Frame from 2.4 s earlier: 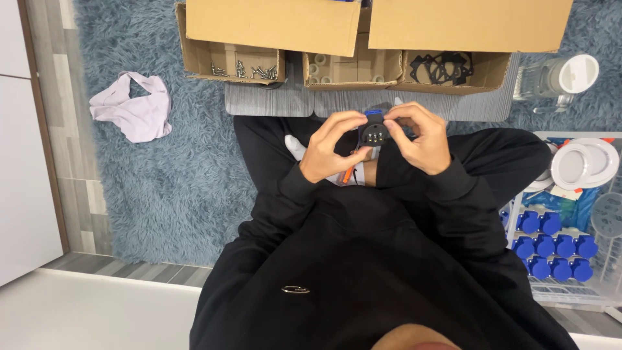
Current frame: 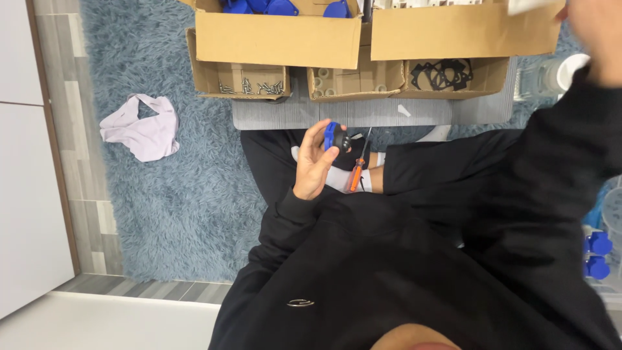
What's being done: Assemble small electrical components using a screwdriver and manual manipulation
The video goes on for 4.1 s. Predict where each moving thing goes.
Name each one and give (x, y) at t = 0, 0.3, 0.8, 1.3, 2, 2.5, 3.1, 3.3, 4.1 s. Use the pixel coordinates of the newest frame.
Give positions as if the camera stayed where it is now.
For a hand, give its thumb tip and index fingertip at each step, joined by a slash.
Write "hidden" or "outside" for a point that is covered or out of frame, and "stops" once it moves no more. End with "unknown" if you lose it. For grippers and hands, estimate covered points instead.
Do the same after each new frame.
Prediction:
blue socket cover with black insert: (336, 137) (337, 137) (346, 159) (366, 160) (360, 152) (344, 149) (320, 149) (318, 152) (327, 155)
white socket housing: (533, 5) (464, 102) (384, 155) (382, 152) (379, 149) (355, 134) (336, 138) (336, 143) (342, 148)
left hand: (336, 147)/(328, 119) (344, 158)/(327, 122) (364, 181)/(344, 145) (375, 176)/(369, 148) (366, 184)/(366, 135) (350, 153)/(347, 115) (324, 147)/(325, 124) (322, 149)/(326, 126) (331, 156)/(333, 135)
right hand: outside (489, 92)/(465, 84) (400, 163)/(373, 137) (368, 173)/(366, 137) (362, 167)/(364, 131) (363, 185)/(360, 116) (333, 120)/(334, 90) (321, 100)/(333, 89) (312, 90)/(339, 95)

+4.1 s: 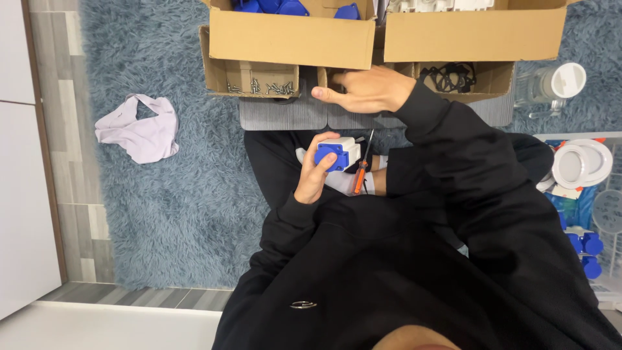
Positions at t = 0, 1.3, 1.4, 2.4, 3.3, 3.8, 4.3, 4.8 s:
blue socket cover with black insert: (331, 157) (325, 157) (326, 159) (343, 161) (344, 167) (363, 176) (383, 201) (398, 223)
white socket housing: (346, 150) (338, 147) (339, 148) (344, 144) (348, 151) (363, 159) (389, 185) (399, 205)
small translucent plastic ring: hidden (361, 157) (361, 158) (365, 152) (369, 160) (382, 163) (392, 168) (392, 168)
left hand: (335, 157)/(337, 137) (325, 154)/(327, 134) (327, 155)/(327, 135) (354, 162)/(342, 137) (352, 164)/(345, 141) (373, 179)/(360, 150) (396, 207)/(390, 177) (409, 231)/(399, 194)
right hand: (318, 92)/(342, 97) (362, 162)/(357, 153) (360, 162)/(354, 153) (364, 155)/(363, 152) (372, 161)/(370, 162) (377, 163)/(378, 155) (419, 175)/(391, 160) (459, 173)/(401, 197)

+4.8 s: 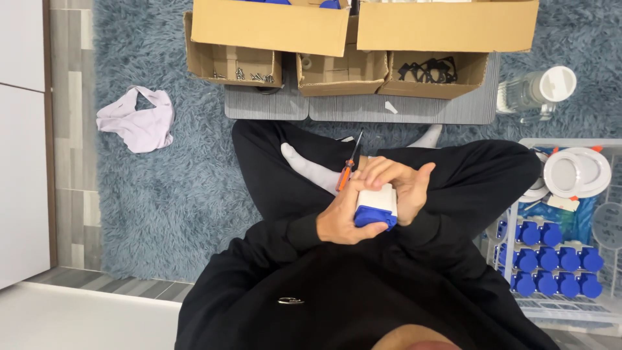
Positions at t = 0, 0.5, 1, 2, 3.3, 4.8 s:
blue socket cover with black insert: (375, 218) (341, 179) (345, 182) (370, 184) (352, 114) (358, 111)
white socket housing: (377, 199) (348, 162) (351, 164) (370, 167) (350, 120) (356, 117)
left hand: (385, 226)/(377, 189) (345, 178)/(345, 155) (352, 185)/(348, 159) (383, 195)/(372, 157) (362, 131)/(343, 98) (325, 141)/(307, 166)
right hand: (435, 168)/(378, 191) (367, 178)/(367, 172) (366, 178)/(369, 175) (394, 141)/(381, 173) (360, 229)/(394, 207) (360, 164)/(357, 155)

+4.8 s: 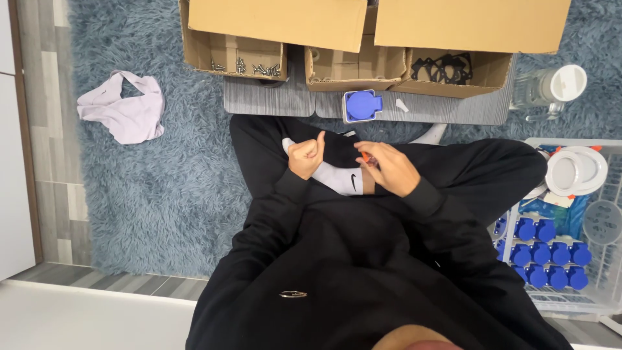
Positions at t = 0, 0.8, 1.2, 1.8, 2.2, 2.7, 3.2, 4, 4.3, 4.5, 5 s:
orange-handled screwdriver: (367, 158) (367, 156) (381, 155) (314, 86) (274, 67) (287, 65) (345, 59) (372, 61) (376, 71) (379, 82) (390, 102)
small metal screw: hidden hidden hidden hidden hidden hidden (246, 61) (255, 72) (254, 84) (250, 95) (263, 113)
left hand: (323, 134)/(304, 160) (329, 139)/(306, 162) (321, 136)/(305, 163) (323, 137)/(309, 153) (328, 136)/(307, 157) (329, 137)/(308, 157) (257, 76)/(236, 55) (256, 74)/(254, 57) (248, 88)/(246, 81) (249, 99)/(244, 90) (264, 115)/(260, 105)
right hand: (360, 160)/(358, 151) (371, 164)/(377, 160) (403, 167)/(417, 159) (352, 98)/(376, 78) (299, 78)/(307, 61) (309, 77)/(316, 56) (388, 60)/(419, 44) (421, 58)/(452, 38) (426, 69)/(453, 49) (427, 81)/(454, 62) (436, 100)/(464, 82)

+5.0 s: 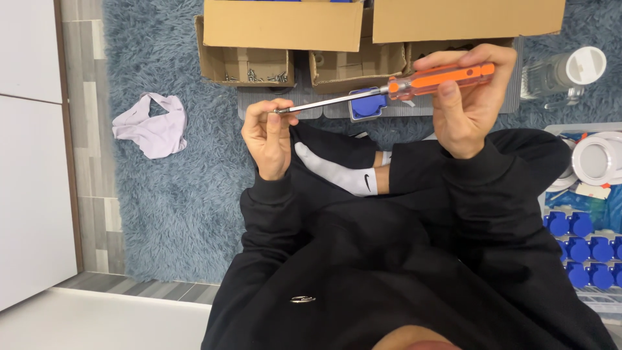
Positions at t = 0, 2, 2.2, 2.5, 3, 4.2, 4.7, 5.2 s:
orange-handled screwdriver: (394, 88) (415, 58) (415, 53) (413, 47) (412, 56) (408, 62) (414, 58) (407, 61)
small metal screw: (275, 112) (384, 92) stops
left hand: (277, 116)/(273, 106) (382, 116)/(370, 100) stops
right hand: (443, 85)/(470, 65) (424, 39)/(443, 24) (428, 55)/(431, 24) (395, 51)/(432, 10) (426, 57)/(424, 23) (402, 56)/(415, 7) (362, 66)/(410, 11) (407, 61)/(410, 12)

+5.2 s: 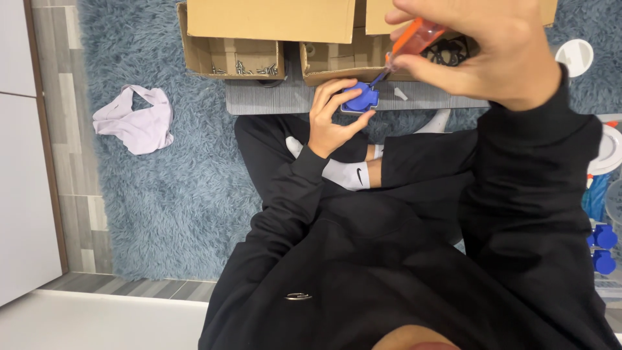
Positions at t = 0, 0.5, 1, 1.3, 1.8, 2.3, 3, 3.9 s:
orange-handled screwdriver: (399, 52) (403, 52) (401, 53) (406, 53) (404, 62) (401, 54) (396, 59) (299, 39)
right hand: (399, 51)/outside (370, 50)/outside (397, 42)/outside (369, 48)/outside (416, 64)/(402, 3) (386, 54)/(401, 6) (392, 56)/(406, 9) (306, 47)/(317, 19)

